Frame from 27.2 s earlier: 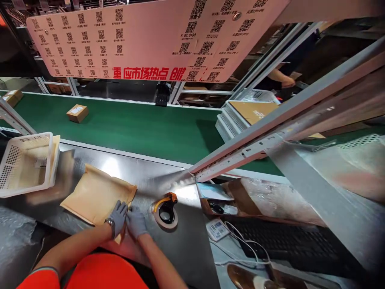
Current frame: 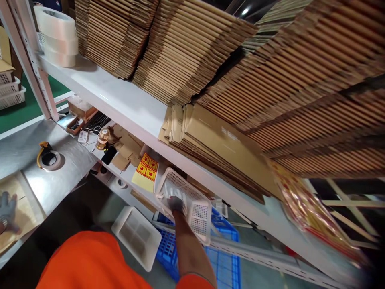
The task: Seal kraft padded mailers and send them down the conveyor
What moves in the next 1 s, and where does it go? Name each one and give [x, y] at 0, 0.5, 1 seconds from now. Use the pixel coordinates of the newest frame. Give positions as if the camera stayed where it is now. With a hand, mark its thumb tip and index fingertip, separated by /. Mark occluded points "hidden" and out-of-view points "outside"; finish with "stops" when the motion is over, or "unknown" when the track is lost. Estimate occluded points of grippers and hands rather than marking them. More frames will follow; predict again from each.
right hand: [169, 198]/[170, 200] [142, 182]/[140, 174] [53, 201]/[48, 194]

